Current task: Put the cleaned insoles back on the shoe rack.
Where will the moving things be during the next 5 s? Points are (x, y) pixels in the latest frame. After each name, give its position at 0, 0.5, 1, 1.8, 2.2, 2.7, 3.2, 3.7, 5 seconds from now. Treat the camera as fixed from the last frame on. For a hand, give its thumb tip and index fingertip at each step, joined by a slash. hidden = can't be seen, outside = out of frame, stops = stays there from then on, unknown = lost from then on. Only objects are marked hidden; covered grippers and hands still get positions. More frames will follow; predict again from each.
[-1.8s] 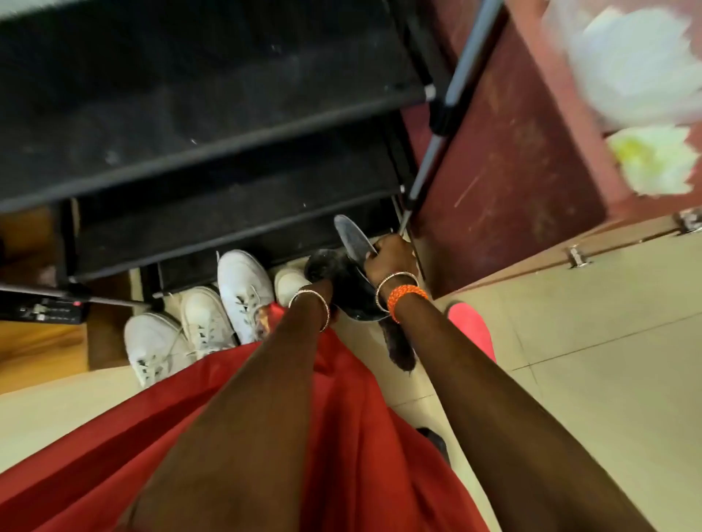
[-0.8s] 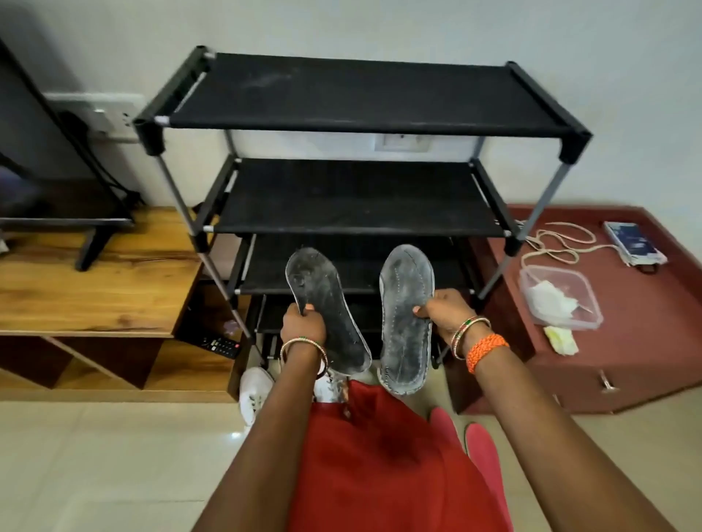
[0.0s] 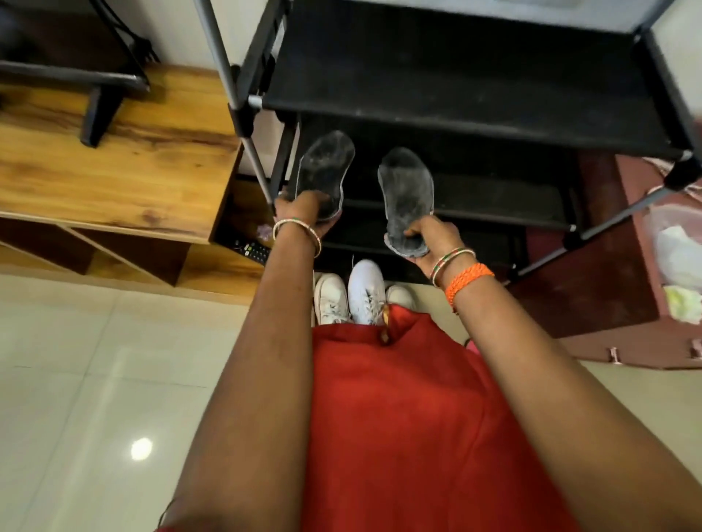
dark grey insole: (406, 201) (386, 181) (375, 171) stops
pink insole: (489, 374) (489, 374) (489, 374) (489, 374) (489, 374) (489, 374) (489, 374) (492, 382) (526, 322)
pink insole: (510, 398) (510, 398) (510, 398) (510, 398) (510, 398) (510, 398) (510, 398) (505, 390) (546, 398)
left hand: (327, 202)/(304, 192) (313, 206)/(300, 199) (315, 214)/(307, 204) (312, 214)/(298, 210) (374, 216)/(342, 207) (508, 295)/(513, 276) (504, 374)/(505, 371) (484, 363)/(478, 361) (532, 279)/(528, 282)
right hand: (404, 231)/(402, 224) (375, 210)/(399, 207) (369, 211)/(377, 197) (371, 212)/(390, 189) (438, 220)/(461, 200) (540, 303)/(552, 284) (543, 404)/(548, 400) (510, 404)/(527, 395) (564, 371)/(567, 368)

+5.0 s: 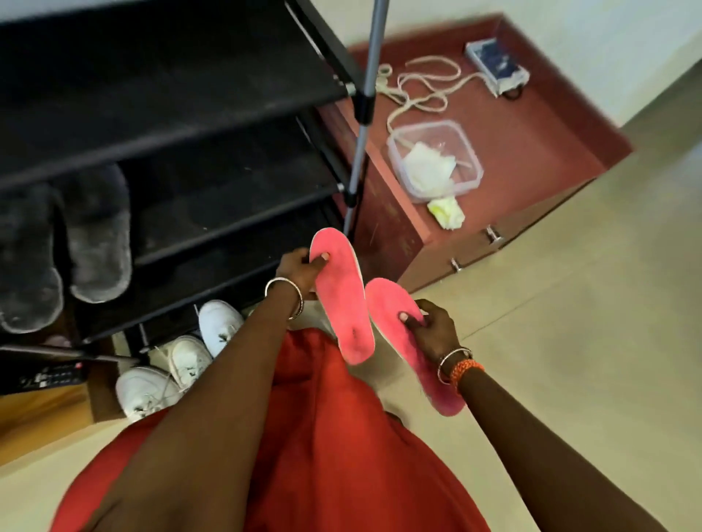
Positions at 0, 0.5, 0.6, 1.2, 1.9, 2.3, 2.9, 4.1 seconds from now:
pink insole: (342, 296) (282, 265) (271, 275) (225, 240) (256, 266) (225, 237) (192, 197) (167, 184)
pink insole: (408, 342) (369, 344) (357, 350) (343, 326) (349, 349) (301, 271) (250, 185) (227, 164)
left hand: (327, 253)/(325, 258) (239, 204)/(237, 218) (230, 209)/(231, 222) (147, 198)/(165, 223) (184, 217)/(183, 233) (208, 252)/(192, 230) (172, 176)/(138, 162) (217, 232)/(193, 202)
right hand: (399, 318)/(402, 313) (340, 267)/(335, 291) (296, 275)/(301, 299) (319, 284)/(300, 289) (313, 292)/(302, 287) (307, 252)/(295, 241) (254, 176)/(250, 171) (226, 226)/(222, 184)

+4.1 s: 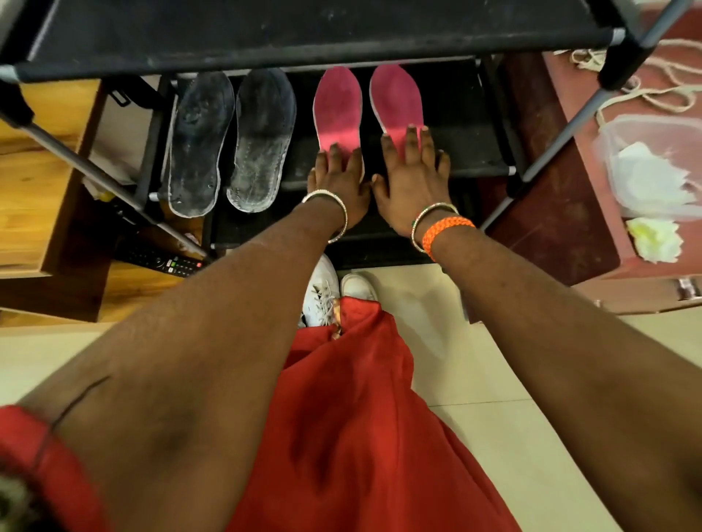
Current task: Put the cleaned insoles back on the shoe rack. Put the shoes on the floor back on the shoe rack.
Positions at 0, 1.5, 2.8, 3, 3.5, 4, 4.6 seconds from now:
large white sneaker: (121, 370) (121, 370) (118, 339) (43, 354) hidden hidden hidden
large white sneaker: (321, 294) (321, 294) (287, 294) (275, 298) (375, 313) (493, 283) (623, 290)
left hand: (367, 181)/(354, 144) (283, 338)/(279, 312) (237, 332)/(231, 340) (238, 320)/(232, 329) (250, 318)/(238, 331) (385, 287)/(385, 314) (428, 283)/(429, 294)
right hand: (379, 176)/(390, 132) (331, 331)/(335, 315) (302, 317)/(320, 306) (302, 312)/(317, 295) (382, 322)/(409, 313) (510, 303)/(512, 301) (604, 315)/(654, 339)

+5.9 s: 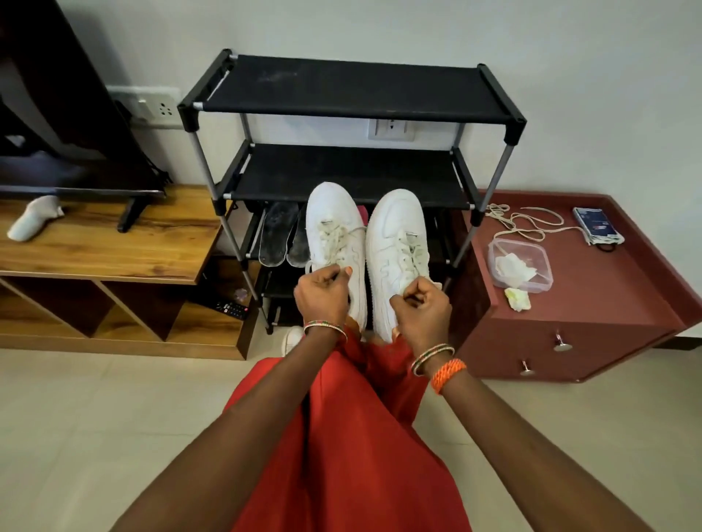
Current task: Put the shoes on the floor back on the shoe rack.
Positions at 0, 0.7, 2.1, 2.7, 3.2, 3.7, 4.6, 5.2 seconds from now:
large white sneaker: (336, 247) (319, 98) (341, 95) (338, 68) stops
large white sneaker: (397, 255) (407, 238) (388, 179) (388, 166) (387, 180) (351, 220) (273, 99) (251, 49)
left hand: (347, 269)/(337, 292) (335, 76)/(339, 88) (356, 106)/(361, 78) (350, 94)/(347, 45) (412, 217)/(431, 187) (350, 228)/(362, 210) (244, 99)/(251, 34) (269, 103)/(246, 45)
right hand: (398, 299)/(409, 303) (418, 281)/(434, 285) (410, 192)/(422, 193) (418, 193)/(426, 193) (417, 213)/(428, 213) (445, 244)/(463, 260) (277, 171)/(307, 123) (244, 80)/(266, 52)

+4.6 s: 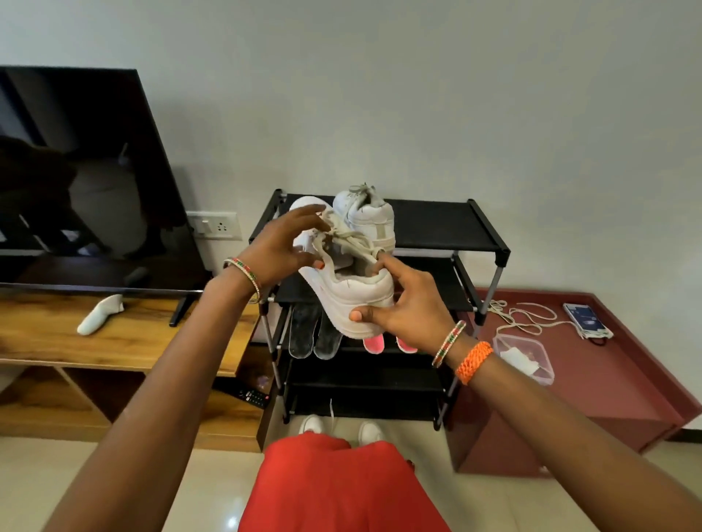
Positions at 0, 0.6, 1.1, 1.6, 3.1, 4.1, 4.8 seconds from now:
large white sneaker: (367, 217) (367, 217) (363, 214) (335, 206) hidden hidden hidden
large white sneaker: (342, 267) (314, 217) (311, 222) (292, 218) hidden hidden hidden
left hand: (320, 261)/(327, 223) (322, 246)/(307, 208) (322, 237)/(301, 202) (295, 230)/(279, 202) (342, 398)/(347, 390) (335, 508)/(335, 511) (323, 488)/(320, 472)
right hand: (348, 316)/(367, 285) (306, 232)/(320, 211) (352, 236)/(383, 201) (312, 223)/(344, 202) (373, 408)/(373, 404) (361, 515)/(361, 515) (373, 498)/(382, 471)

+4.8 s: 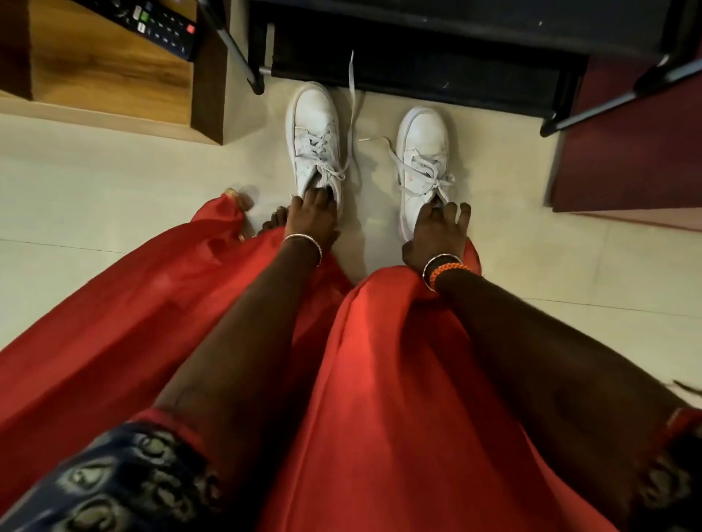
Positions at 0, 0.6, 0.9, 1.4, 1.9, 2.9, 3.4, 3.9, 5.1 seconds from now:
small white sneaker with pink stripe: (423, 173) (567, 232) hidden hidden hidden hidden hidden hidden hidden
left hand: (332, 223)/(328, 196) (352, 145)/(370, 115) unknown
right hand: (415, 246)/(437, 207) (471, 154)/(462, 126) unknown

